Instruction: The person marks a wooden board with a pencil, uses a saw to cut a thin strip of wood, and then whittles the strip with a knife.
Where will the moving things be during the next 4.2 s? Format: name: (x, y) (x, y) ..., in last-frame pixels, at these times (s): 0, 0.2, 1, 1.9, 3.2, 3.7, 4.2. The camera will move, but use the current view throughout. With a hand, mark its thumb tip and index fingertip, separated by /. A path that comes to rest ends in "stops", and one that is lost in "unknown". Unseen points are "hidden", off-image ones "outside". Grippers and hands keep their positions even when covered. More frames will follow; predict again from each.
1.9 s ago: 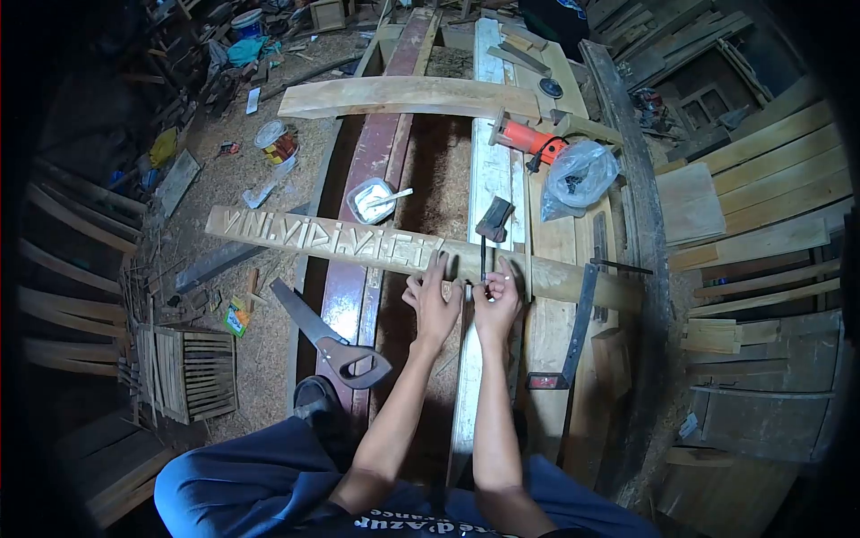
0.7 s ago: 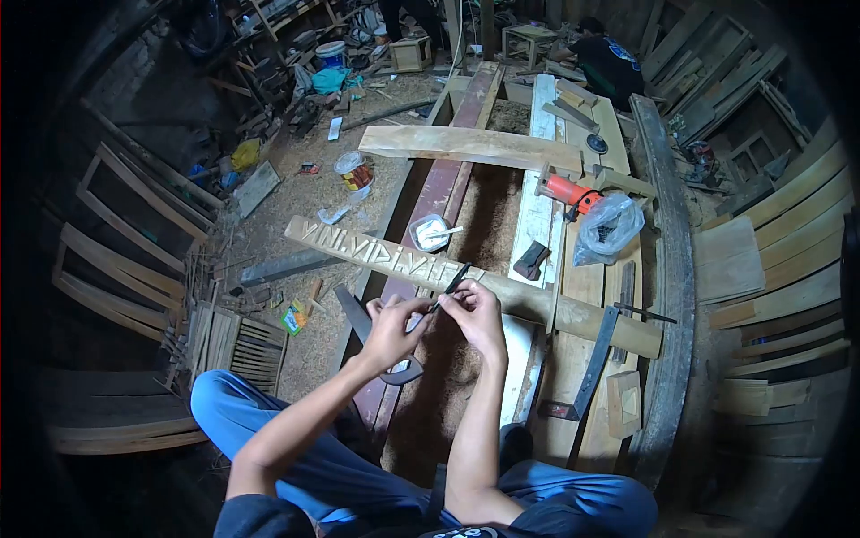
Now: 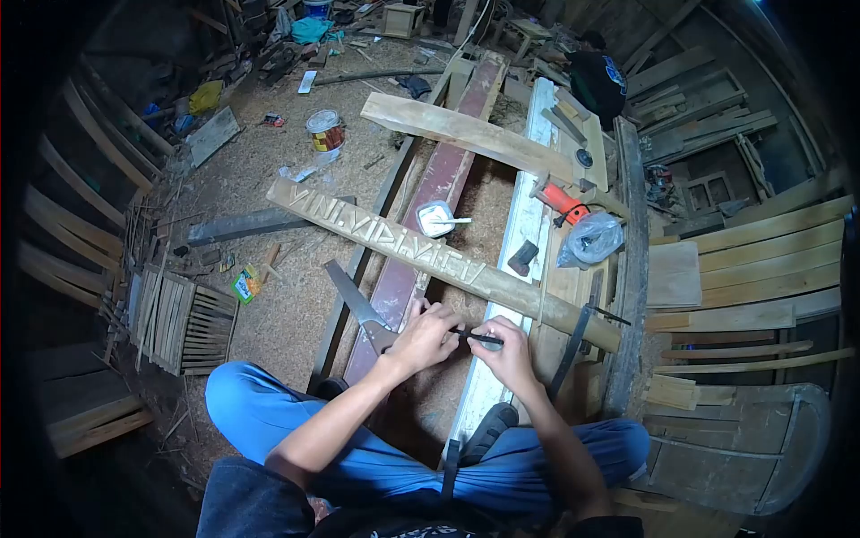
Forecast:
black pen: (478, 338) (472, 337) (468, 340) (473, 335) (462, 323) stops
left hand: (454, 335)/(455, 320) (452, 337)/(458, 323) (437, 347)/(453, 328) (443, 335)/(461, 318) (432, 329)/(446, 312) (447, 330)/(459, 314) (443, 328)/(451, 316)
right hand: (471, 339)/(479, 331) (469, 338)/(475, 330) (480, 344)/(474, 322) (470, 335)/(475, 325) (468, 324)/(469, 313) stops

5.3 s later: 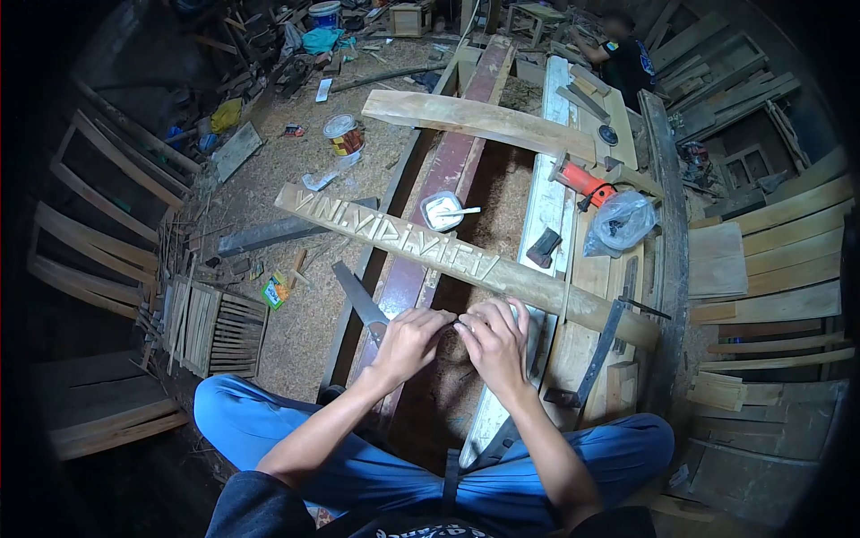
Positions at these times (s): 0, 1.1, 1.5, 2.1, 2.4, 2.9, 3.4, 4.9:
black pen: (460, 323) (527, 295) (537, 290) stops
thin pale wooden strip: (571, 264) (571, 264) (571, 264) (571, 264) (571, 264) (574, 258) (525, 212) (372, 328)
left hand: (435, 335)/(448, 314) (481, 330)/(491, 307) (507, 321)/(514, 295) (526, 305)/(532, 285) (538, 302)/(540, 286) (543, 305)/(548, 286) (493, 287)/(513, 261) (438, 322)/(446, 302)
right hand: (462, 323)/(466, 314) (531, 315)/(538, 311) (538, 308)/(539, 297) (532, 308)/(534, 294) (565, 306)/(581, 291) (573, 301)/(573, 296) (575, 278)/(575, 260) (465, 308)/(470, 297)

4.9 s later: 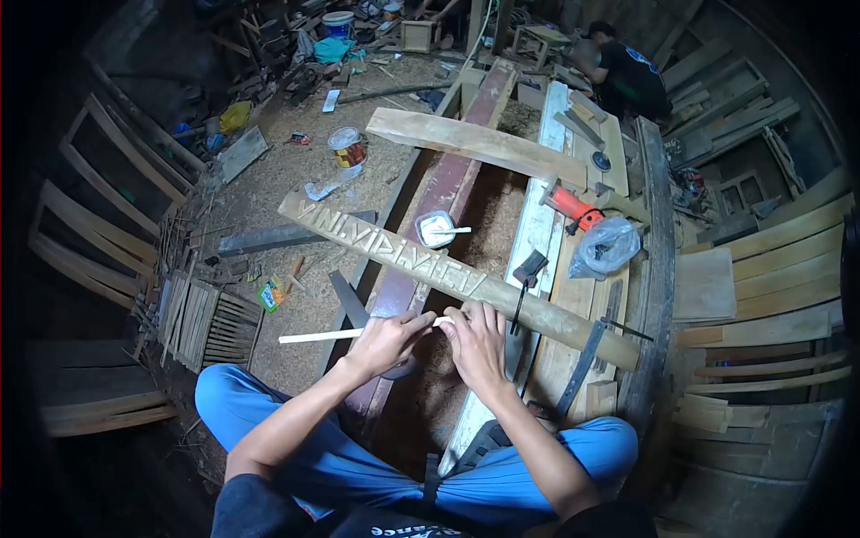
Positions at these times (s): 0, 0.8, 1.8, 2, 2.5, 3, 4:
thin pale wooden strip: (363, 332) (358, 321) (359, 311) (357, 313) (356, 306) (362, 310) (438, 313)
left hand: (423, 331)/(432, 313) (410, 342)/(424, 328) (396, 337)/(421, 315) (396, 335)/(422, 313) (397, 330)/(424, 306) (404, 335)/(433, 320) (417, 316)/(417, 300)
right hand: (447, 319)/(453, 309) (441, 338)/(442, 334) (444, 319)/(440, 295) (430, 315)/(436, 310) (441, 319)/(444, 291) (445, 333)/(455, 326) (428, 288)/(424, 271)

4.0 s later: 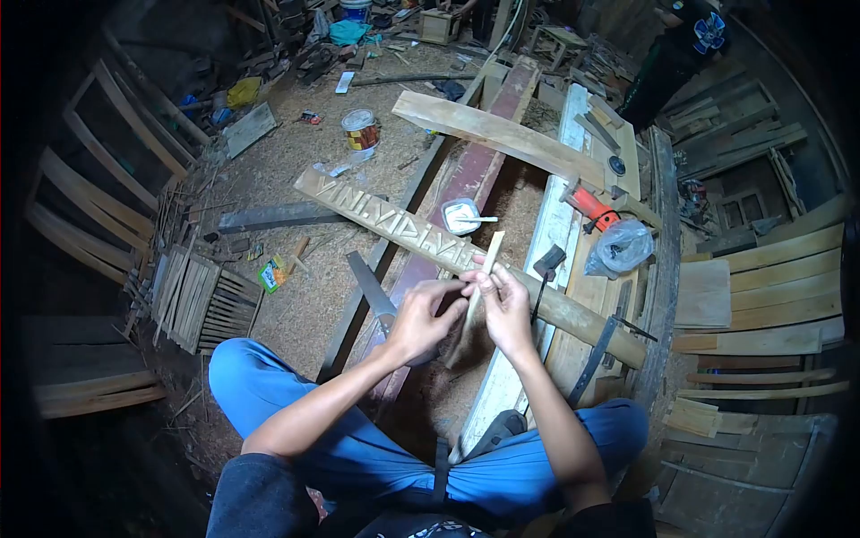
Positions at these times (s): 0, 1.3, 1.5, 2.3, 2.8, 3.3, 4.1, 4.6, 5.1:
thin pale wooden strip: (474, 299) (485, 330) (490, 325) (389, 316) (375, 324) (380, 320) (387, 328) stops
hand saw with brown handle: (380, 307) (380, 307) (380, 307) (380, 307) (384, 305) (378, 304) (398, 295) stops
left hand: (461, 299)/(459, 284) (483, 275)/(483, 271) (482, 277)/(483, 274) (377, 267)/(387, 277) (370, 276)/(379, 283) (372, 274)/(380, 275) stops
right hand: (479, 270)/(473, 254) (492, 311)/(497, 287) (488, 318)/(492, 291) (402, 296)/(404, 287) (398, 352)/(400, 306) (404, 351)/(405, 305) (408, 348)/(416, 303) (406, 344)/(415, 300) (408, 339)/(414, 299)

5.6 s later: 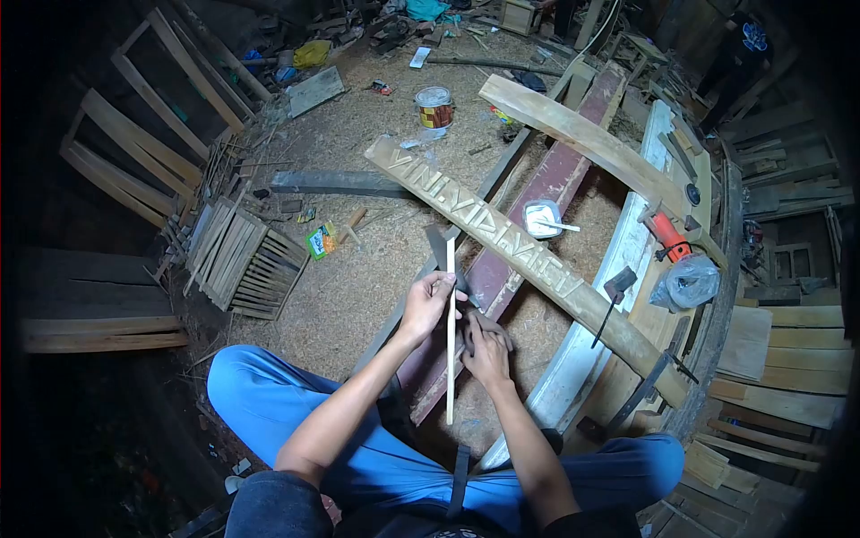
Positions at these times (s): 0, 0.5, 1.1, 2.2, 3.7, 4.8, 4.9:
thin pale wooden strip: (451, 331) (454, 355) (442, 372) (434, 369) stops
hand saw with brown handle: (460, 285) (486, 290) (480, 313) (444, 326) (450, 329) (453, 324) (451, 322)
left hand: (452, 271)/(458, 276) (458, 289)/(450, 260) (448, 316)/(441, 306) (445, 323)/(435, 295) stops
right hand: (467, 347)/(473, 310) (493, 328)/(503, 310) (485, 344)/(493, 328) (449, 356)/(458, 335) (460, 354)/(463, 333) (466, 354)/(468, 334) (464, 348)/(466, 328)

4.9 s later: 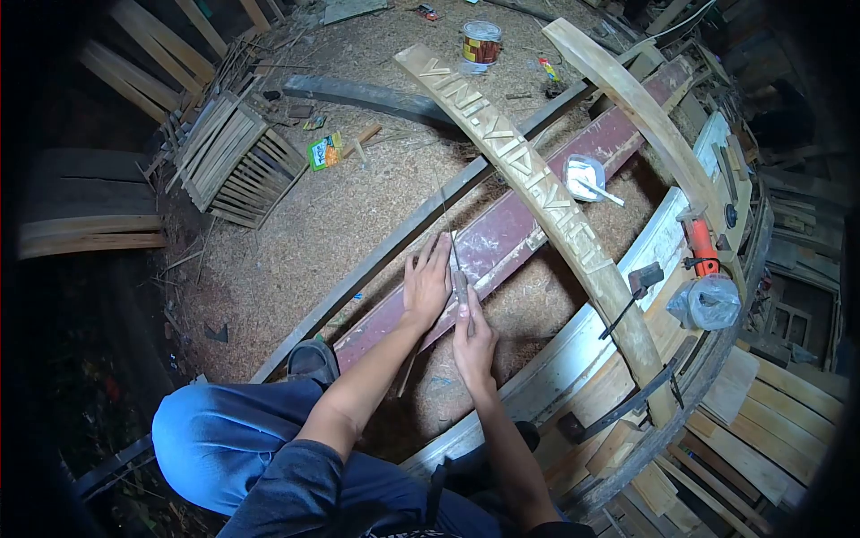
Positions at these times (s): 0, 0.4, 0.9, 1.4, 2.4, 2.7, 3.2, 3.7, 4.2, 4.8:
hand saw with brown handle: (457, 268) (456, 265) (462, 285) (455, 272) (456, 283) (456, 278) (452, 259) (454, 266) (453, 270) (453, 275)

